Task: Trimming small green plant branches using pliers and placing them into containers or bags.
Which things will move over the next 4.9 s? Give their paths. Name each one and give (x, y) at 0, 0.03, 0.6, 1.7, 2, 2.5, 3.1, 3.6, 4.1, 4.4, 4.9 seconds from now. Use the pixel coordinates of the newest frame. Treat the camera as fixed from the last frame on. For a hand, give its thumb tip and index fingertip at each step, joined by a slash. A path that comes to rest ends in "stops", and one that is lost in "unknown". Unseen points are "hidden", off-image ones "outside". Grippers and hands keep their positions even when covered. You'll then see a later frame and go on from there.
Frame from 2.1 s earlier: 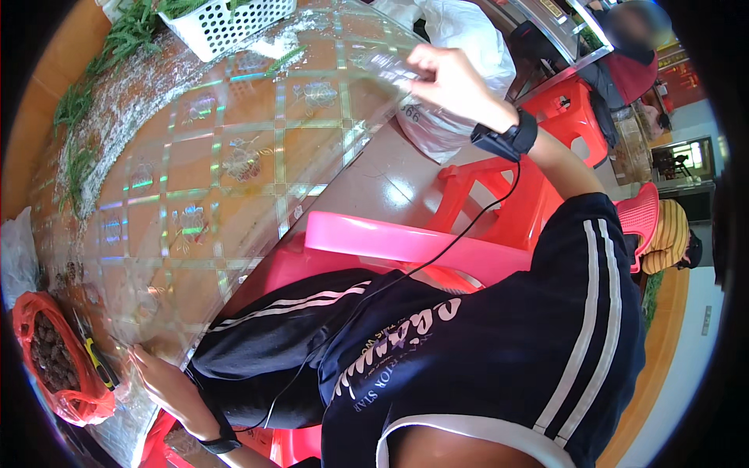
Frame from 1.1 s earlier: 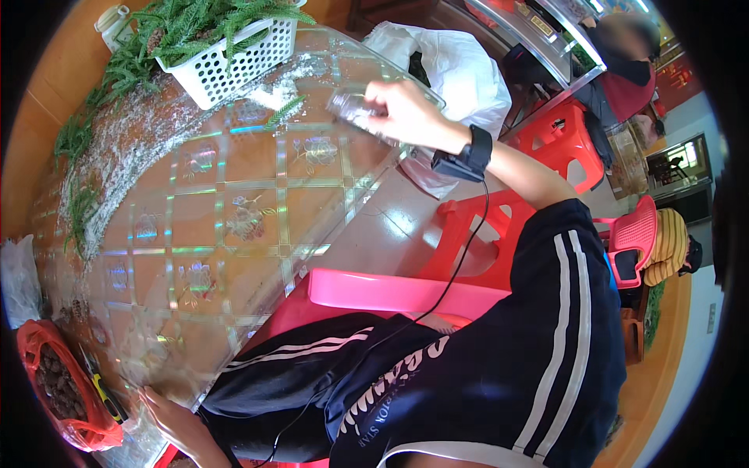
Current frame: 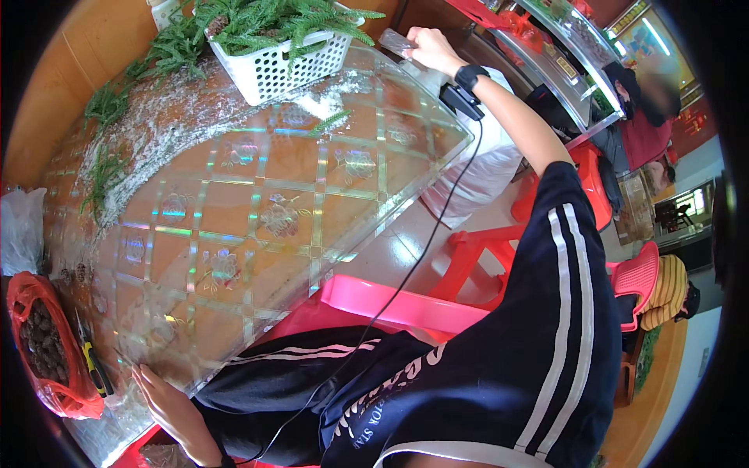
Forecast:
clear plastic scraper: (397, 43) (394, 43) (376, 53) (366, 58) (368, 68) (354, 82) (409, 71) (379, 85) (392, 84) (397, 91) (394, 76)
right hand: (407, 53)/(410, 44) (403, 51)/(405, 42) (379, 57)/(384, 51) (376, 67)/(379, 53) (376, 76)/(377, 62) (366, 95)/(369, 84) (413, 83)/(422, 74) (386, 98)/(393, 87) (395, 97)/(400, 85) (406, 97)/(409, 83) (406, 84)/(407, 76)

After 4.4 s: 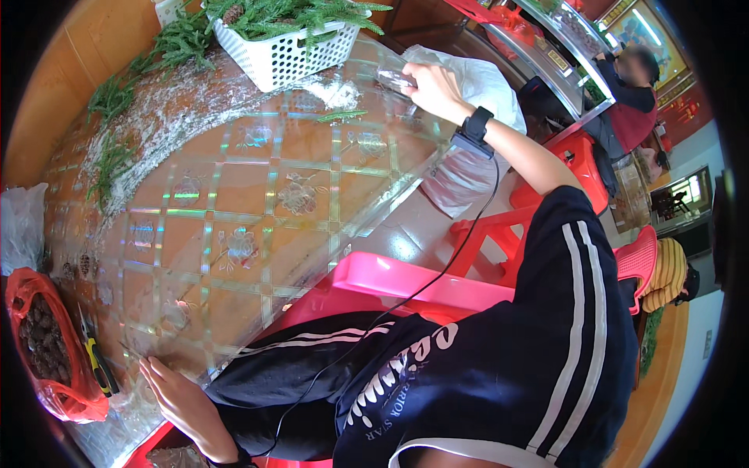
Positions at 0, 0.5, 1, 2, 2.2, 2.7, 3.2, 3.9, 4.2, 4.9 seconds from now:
clear plastic scraper: (398, 82) (395, 68) (410, 64) (455, 131) (479, 165) (466, 110) (490, 119) (402, 79) (392, 82) (384, 74)
right hand: (407, 87)/(409, 74) (406, 75)/(407, 68) (415, 67)/(410, 62) (463, 142)/(468, 128) (484, 177)/(489, 163) (473, 126)/(479, 112) (493, 132)/(496, 122) (405, 93)/(410, 85) (399, 95)/(406, 92) (384, 86)/(395, 74)

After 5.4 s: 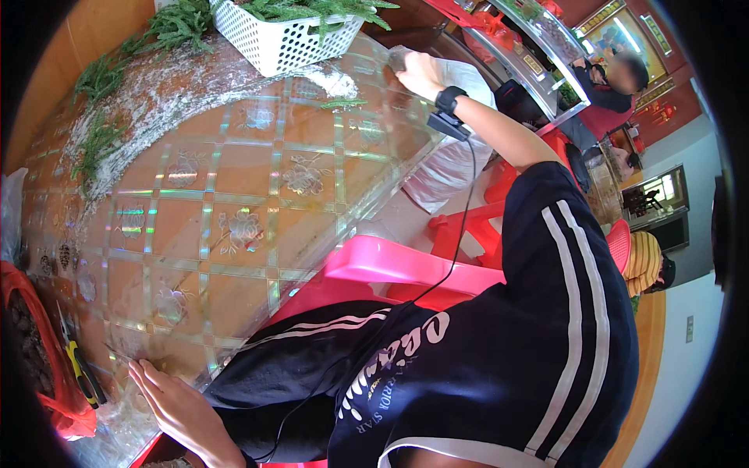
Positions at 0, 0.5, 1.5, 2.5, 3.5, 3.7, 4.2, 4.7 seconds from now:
clear plastic scraper: (398, 62) (386, 69) (181, 213) (155, 218) (312, 61) (377, 59) (374, 70) (377, 76)
left hand: (162, 381)/(141, 365) (162, 380)/(140, 364) (166, 382)/(143, 366) (167, 379)/(143, 366) (165, 379)/(144, 362) (152, 382)/(140, 366) (117, 295)/(118, 296) (117, 216)/(117, 218)
right hand: (399, 74)/(407, 68) (392, 77)/(396, 64) (208, 212)/(202, 195) (175, 228)/(177, 211) (320, 71)/(326, 58) (379, 68)/(385, 58) (373, 55)/(381, 48) (149, 120)/(156, 156)

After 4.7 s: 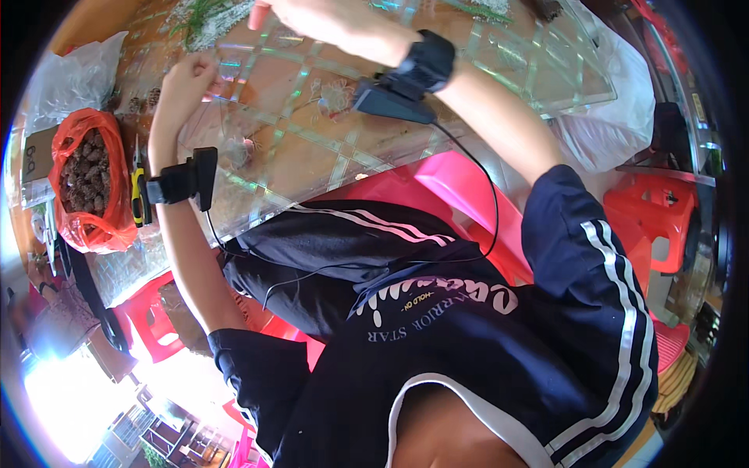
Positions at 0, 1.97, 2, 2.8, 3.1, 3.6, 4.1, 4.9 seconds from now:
left hand: (216, 66)/(216, 68) (180, 69)/(177, 65) (186, 66)/(182, 62) (329, 85)/(323, 57) (346, 94)/(337, 62) (233, 53)/(215, 47) (165, 98)/(157, 95) (164, 91)/(148, 96)
right hand: outside/(254, 17) (241, 79)/(227, 64) (244, 78)/(231, 64) (251, 69)/(234, 51) (251, 68)/(237, 45) (249, 89)/(229, 80) (249, 75)/(243, 75) (240, 64)/(234, 59)

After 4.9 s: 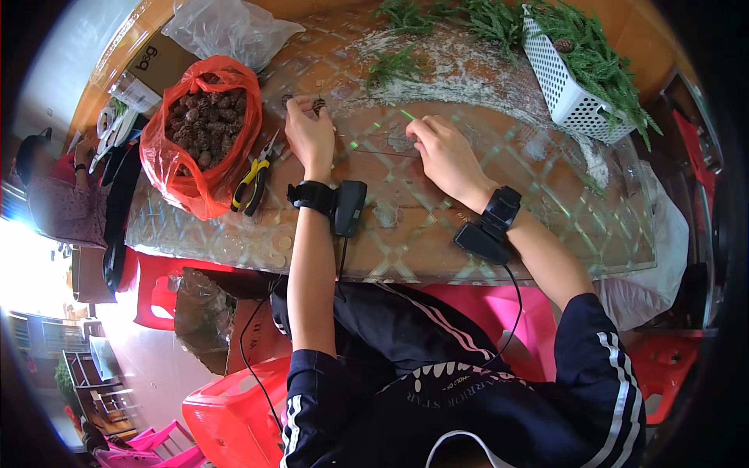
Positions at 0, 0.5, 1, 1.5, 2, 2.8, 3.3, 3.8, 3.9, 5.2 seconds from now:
small brown pine cone: (317, 106) (407, 116) (443, 108) (444, 108) (440, 108) (442, 100) (428, 114) (441, 106) (440, 106) (433, 112)
green pine sprig: (393, 67) (393, 67) (393, 67) (394, 61) (353, 62) (383, 83) (396, 90) (406, 101) (405, 101) (398, 105)
left hand: (324, 109)/(308, 102) (401, 126)/(395, 99) (409, 90)/(405, 71) (377, 65)/(371, 59) (332, 73)/(333, 73) (356, 91)/(370, 95) (379, 96)/(390, 108) (393, 104)/(398, 114) (395, 104)/(398, 116) (376, 94)/(387, 115)
right hand: (418, 140)/(417, 132) (415, 123)/(421, 122) (436, 107)/(450, 106) (428, 109)/(445, 104) (429, 109)/(445, 105) (428, 111)/(439, 99) (414, 128)/(428, 110) (431, 116)/(437, 101) (431, 117)/(438, 102) (424, 125)/(430, 107)

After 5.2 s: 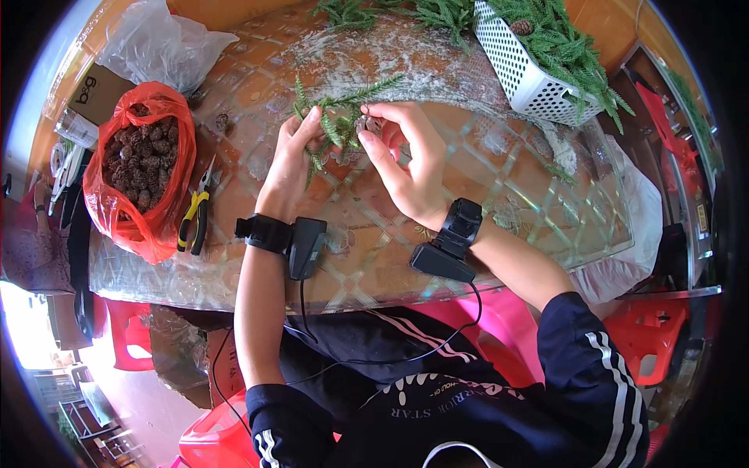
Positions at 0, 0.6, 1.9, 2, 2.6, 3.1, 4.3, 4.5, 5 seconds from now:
small brown pine cone: (369, 126) (358, 131) (359, 138) (359, 138) (364, 141) (359, 147) (356, 163) hidden hidden
green pine sprig: (336, 113) (323, 99) (341, 142) (340, 139) (349, 134) (350, 148) (358, 159) (356, 140) (350, 124)
left hand: (310, 104)/(325, 125) (306, 96)/(319, 126) (327, 133)/(337, 141) (328, 139)/(340, 141) (352, 136)/(362, 133) (342, 140)/(348, 130) (333, 161)/(349, 157) (356, 152)/(351, 138) (368, 123)/(366, 88)
right hand: (365, 134)/(371, 113) (356, 139)/(358, 119) (345, 150)/(374, 130) (346, 149)/(376, 128) (368, 116)/(388, 110) (365, 125)/(367, 119) (368, 139)/(374, 138) (371, 123)/(377, 124) (371, 125)/(376, 121)

